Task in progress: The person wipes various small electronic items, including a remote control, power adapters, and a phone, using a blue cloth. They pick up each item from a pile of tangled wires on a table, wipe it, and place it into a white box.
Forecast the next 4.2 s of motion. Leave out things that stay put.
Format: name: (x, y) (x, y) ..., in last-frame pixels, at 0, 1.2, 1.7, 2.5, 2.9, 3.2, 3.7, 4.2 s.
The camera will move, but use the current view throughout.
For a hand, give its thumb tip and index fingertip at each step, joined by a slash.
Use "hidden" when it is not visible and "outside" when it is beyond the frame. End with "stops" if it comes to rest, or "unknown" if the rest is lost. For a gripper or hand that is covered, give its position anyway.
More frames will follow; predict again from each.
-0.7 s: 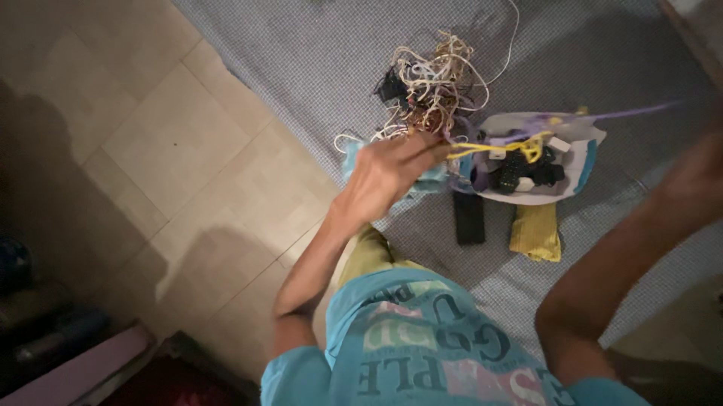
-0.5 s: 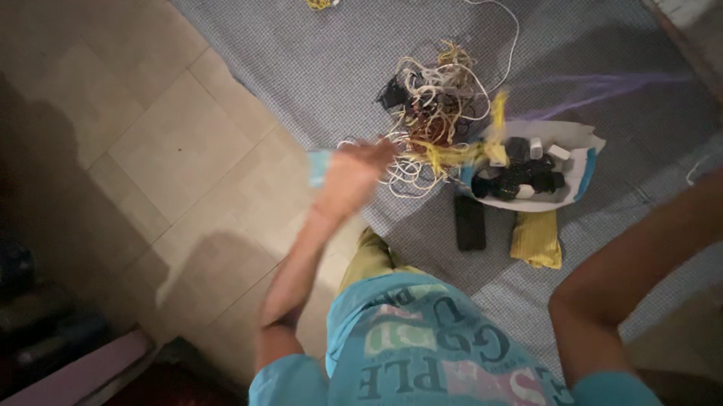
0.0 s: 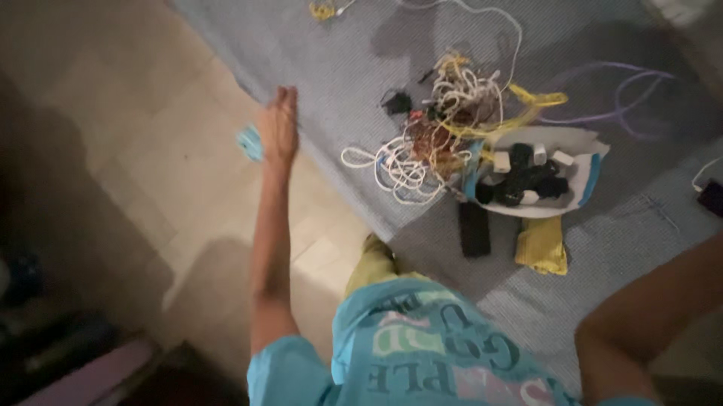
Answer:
blue patterned cloth: (250, 143) (455, 202) (447, 182) (408, 175) (349, 106) stops
purple device with purple cord: (627, 96) (590, 196) (622, 206) (640, 199) (608, 188) (570, 192) (658, 254) (578, 196)
left hand: (289, 103)/(291, 85) (481, 177)/(493, 157) (480, 155)/(490, 143) (426, 143)/(425, 129) (482, 176)/(500, 164) (497, 188)/(501, 180) (356, 88)/(355, 81) (399, 124)/(392, 94)
right hand: outside (604, 202)/(587, 163) (641, 199)/(616, 176) (670, 207)/(637, 172) (625, 182)/(595, 166) (595, 167)/(558, 173) (700, 247)/(664, 235) (614, 202)/(596, 184)

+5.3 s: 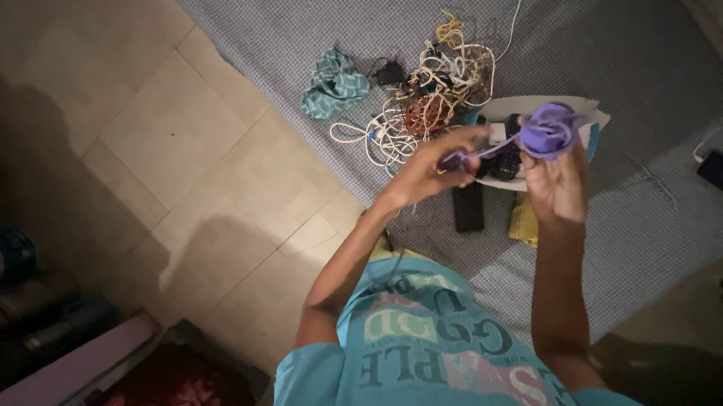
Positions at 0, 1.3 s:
purple device with purple cord: (549, 130) (547, 180)
left hand: (468, 181)/(482, 141) (374, 114)/(359, 78)
right hand: (563, 144)/(553, 119) (554, 195)/(564, 174)

